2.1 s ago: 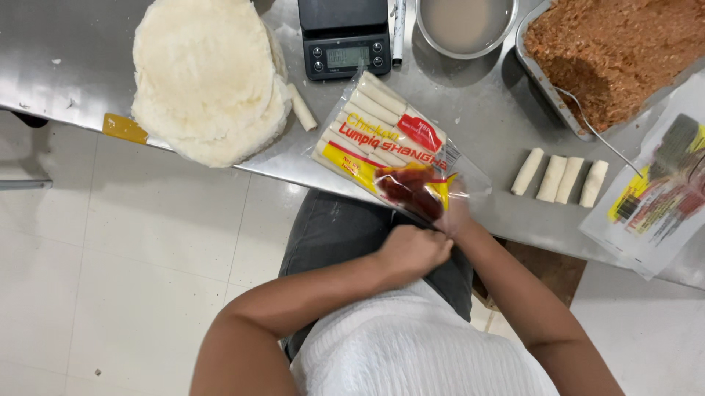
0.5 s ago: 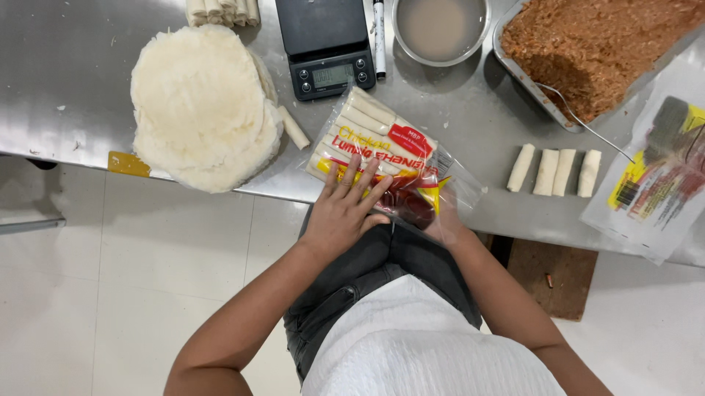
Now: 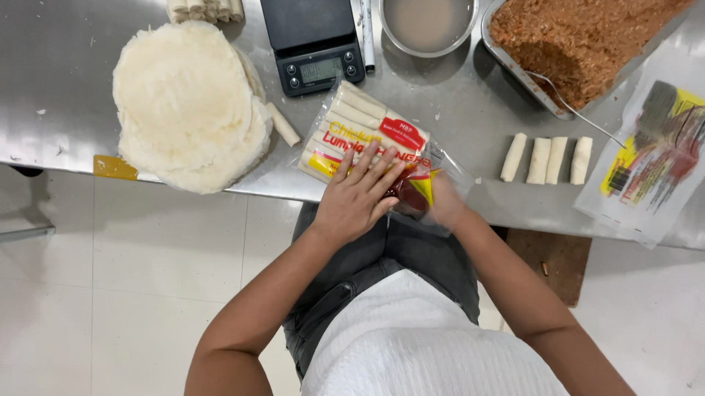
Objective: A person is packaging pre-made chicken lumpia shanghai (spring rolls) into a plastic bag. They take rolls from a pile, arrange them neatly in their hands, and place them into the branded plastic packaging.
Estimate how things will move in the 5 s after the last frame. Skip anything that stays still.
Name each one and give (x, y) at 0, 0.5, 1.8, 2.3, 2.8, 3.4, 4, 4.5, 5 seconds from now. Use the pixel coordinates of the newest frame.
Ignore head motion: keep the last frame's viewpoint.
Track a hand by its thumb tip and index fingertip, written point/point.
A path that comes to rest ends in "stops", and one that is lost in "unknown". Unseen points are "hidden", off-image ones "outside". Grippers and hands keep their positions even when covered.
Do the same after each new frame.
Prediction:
printed lumpia bag with rolls: (381, 155) (385, 157) (385, 156) (385, 158) (388, 156) (379, 157) (386, 159) (401, 150) (398, 151)
single spring roll: (580, 161) (580, 161) (580, 161) (580, 161) (580, 161) (580, 161) (580, 161) (580, 161) (560, 166)
left hand: (403, 206)/(410, 169) (419, 230)/(419, 229) (379, 152)/(367, 113) (465, 177)/(464, 167) (482, 180)/(475, 182) (478, 174)/(485, 165) (379, 150)/(350, 113) (422, 142)/(442, 108) (518, 171)/(509, 139)
right hand: (397, 196)/(397, 183) (406, 180)/(393, 176) (398, 201)/(401, 180) (419, 198)/(420, 179) (415, 200)/(412, 191) (434, 193)/(422, 187) (407, 162)/(404, 146) (533, 193)/(527, 185) (553, 189)/(562, 178)

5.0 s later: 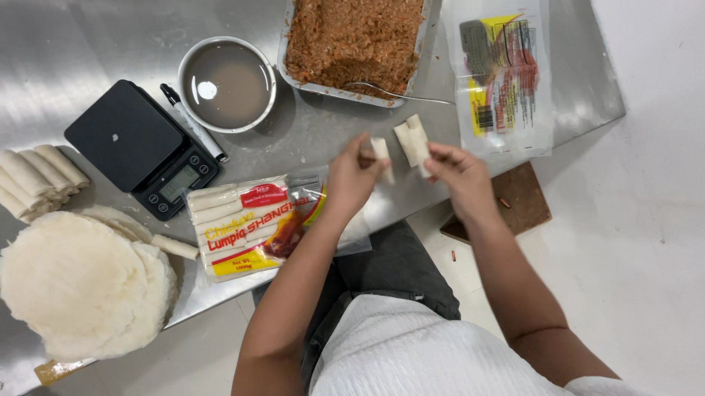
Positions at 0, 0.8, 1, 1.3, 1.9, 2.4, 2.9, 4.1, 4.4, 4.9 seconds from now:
single spring roll: (382, 160) (339, 218) (329, 209) (339, 213) (345, 225) (324, 224) (331, 228) (375, 223) hidden hidden
single spring roll: (405, 145) (405, 145) (405, 145) (405, 145) (405, 145) (375, 185) (357, 203) (376, 191) (318, 183) (319, 180)
single spring roll: (420, 137) (420, 137) (420, 132) (420, 142) (369, 206) (347, 205) (351, 212) (375, 201) (318, 193) (322, 190)
single spring roll: (420, 145) (349, 209) (339, 199) (348, 203) (356, 217) (335, 216) (339, 221) (374, 213) hidden hidden
left hand: (391, 168)/(372, 143) (363, 199)/(365, 184) (341, 186)/(356, 177) (355, 191)/(363, 178) (380, 211)/(376, 196) (353, 204)/(355, 195) (374, 211)/(364, 193) (358, 216)/(357, 209) (363, 226)/(358, 207) (246, 230)/(232, 205)
right hand: (425, 168)/(430, 151) (366, 227)/(366, 203) (419, 152)/(417, 135) (428, 161)/(432, 141) (388, 221)/(384, 205) (386, 202)/(387, 184) (372, 231)/(364, 202) (385, 228)/(388, 193) (343, 212)/(333, 178) (339, 215)/(333, 182)

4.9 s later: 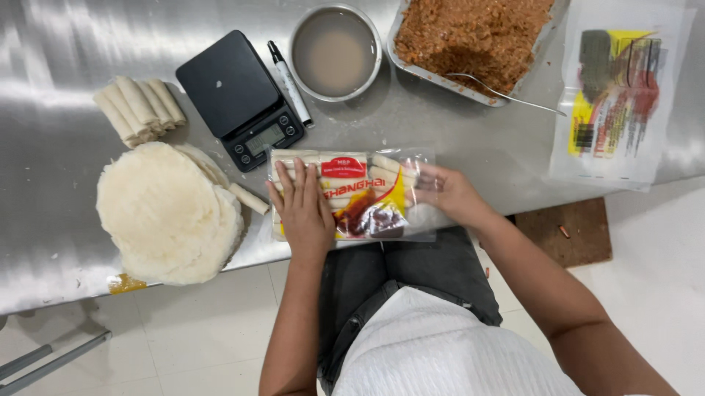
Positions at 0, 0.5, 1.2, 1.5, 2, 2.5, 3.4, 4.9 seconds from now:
pile of spring rolls: (140, 109) (140, 109) (140, 109) (140, 109) (140, 109) (140, 109) (140, 109) (548, 158)
left hand: (320, 197)/(313, 170) (333, 187)/(328, 168) (437, 165)/(432, 164) (346, 161)/(344, 144) (333, 185)/(322, 158) (332, 186)/(318, 159) (110, 158)/(110, 146) (553, 180)/(515, 137)
right hand: (407, 204)/(406, 170) (412, 202)/(409, 172) (425, 206)/(411, 198) (444, 196)/(430, 176) (456, 188)/(422, 165) (412, 210)/(410, 206) (462, 153)/(450, 163) (553, 185)/(580, 162)

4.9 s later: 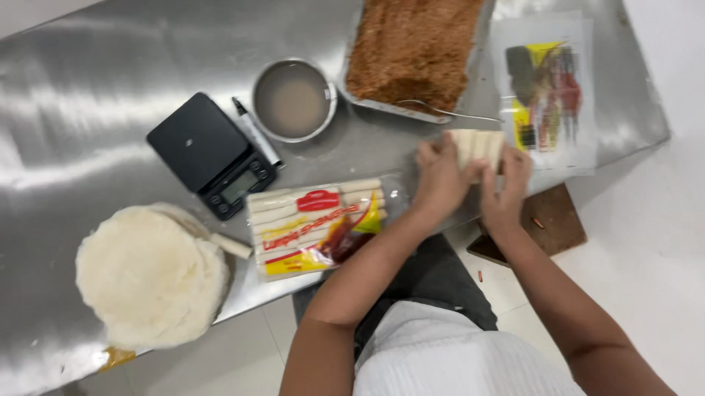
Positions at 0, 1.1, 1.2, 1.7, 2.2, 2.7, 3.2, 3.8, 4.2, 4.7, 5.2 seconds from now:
pile of spring rolls: (476, 151) (439, 147) stops
single spring roll: hidden (412, 166) (415, 172) (422, 189) (419, 212) (385, 213) (391, 221) (378, 218) (367, 222) (400, 232) (431, 233)
single spring roll: hidden (466, 147) (468, 142) (458, 174) (437, 201) (396, 204) (402, 211) (387, 210) (379, 213) (411, 224) (438, 224)
single spring roll: hidden hidden hidden hidden hidden hidden (421, 195) (396, 200) (389, 203) (422, 214) (441, 214)
single spring roll: hidden hidden hidden hidden hidden hidden hidden (462, 146) (469, 149) (433, 205) (446, 205)
left hand: (485, 168)/(444, 139) (425, 175)/(419, 159) (424, 181)/(423, 163) (433, 199)/(428, 178) (433, 223)/(425, 197) (404, 199)/(407, 189) (417, 207)/(411, 195) (399, 201)/(399, 191) (396, 205)/(387, 185) (434, 220)/(428, 217) (444, 203)/(445, 197)
right hand: (487, 172)/(503, 147) (475, 163)/(478, 144) (480, 162)/(477, 143) (467, 200)/(467, 164) (444, 223)/(445, 195) (427, 202)/(429, 181) (429, 220)/(433, 189) (457, 171)/(471, 150) (471, 171)/(478, 146) (437, 234)/(439, 205) (454, 246)/(452, 204)

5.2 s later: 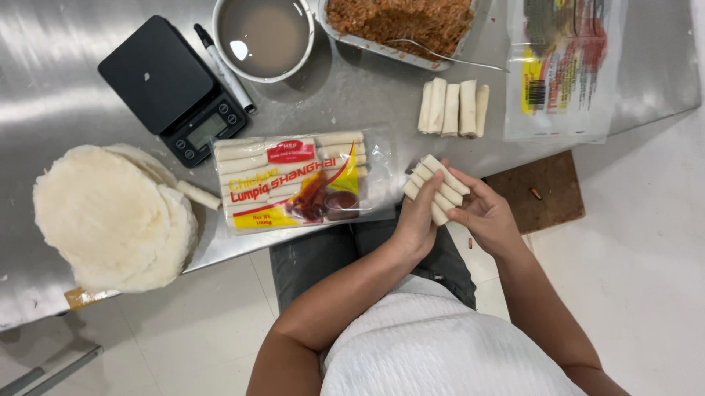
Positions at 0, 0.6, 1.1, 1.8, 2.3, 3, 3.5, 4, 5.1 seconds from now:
single spring roll: (424, 204) (391, 215) (375, 215) (358, 220) hidden hidden hidden hidden hidden
single spring roll: (433, 195) (391, 203) (374, 205) hidden hidden hidden hidden hidden hidden
single spring roll: (438, 185) (391, 192) (372, 194) hidden hidden hidden hidden hidden hidden
single spring roll: (446, 175) (392, 181) (370, 184) hidden hidden hidden hidden hidden hidden
left hand: (443, 172)/(447, 166) (412, 247)/(410, 233) (400, 231)/(403, 230) (405, 230)/(407, 227) (390, 224)/(397, 225) (405, 230)/(408, 229) (273, 189)/(261, 164) (273, 191)/(257, 163) (386, 223)/(393, 221)
right hand: (446, 221)/(453, 175) (413, 215)/(396, 177) (396, 209)/(375, 182) (375, 206)/(363, 189) (368, 226)/(361, 218) (363, 213)/(354, 218) (418, 186)/(384, 181) (399, 196)/(378, 175) (366, 224)/(354, 225)

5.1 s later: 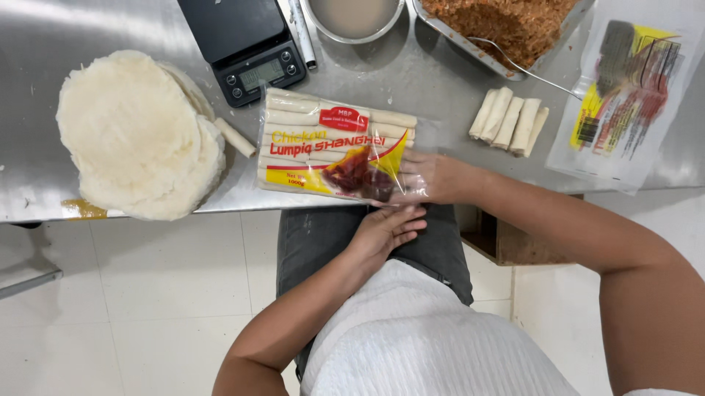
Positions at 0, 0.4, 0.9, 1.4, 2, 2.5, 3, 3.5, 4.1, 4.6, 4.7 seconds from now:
single spring roll: hidden hidden hidden hidden hidden hidden (482, 116) (457, 150) (414, 160) (426, 164) (429, 170)
single spring roll: hidden hidden hidden hidden hidden hidden (526, 129) (478, 148) (428, 152) (440, 156) (446, 166)
single spring roll: hidden hidden hidden hidden hidden hidden hidden hidden hidden (527, 138) (486, 152)
left hand: (414, 214)/(418, 215) (422, 216)/(425, 218) (385, 198)/(384, 192) (314, 148)/(312, 116) (317, 155)/(313, 119) (469, 118)/(468, 109) (492, 129)/(474, 104) (460, 166)/(461, 136) (443, 146)/(453, 142) (459, 149)/(465, 137) (471, 170)/(469, 149)
right hand: (403, 208)/(386, 207) (398, 207)/(391, 202) (432, 191)/(416, 175) (457, 167)/(427, 162) (461, 149)/(431, 136) (509, 155)/(513, 140) (525, 144)/(538, 125) (465, 172)/(489, 144) (492, 159)/(498, 148) (523, 161)/(537, 141) (488, 179)/(503, 152)

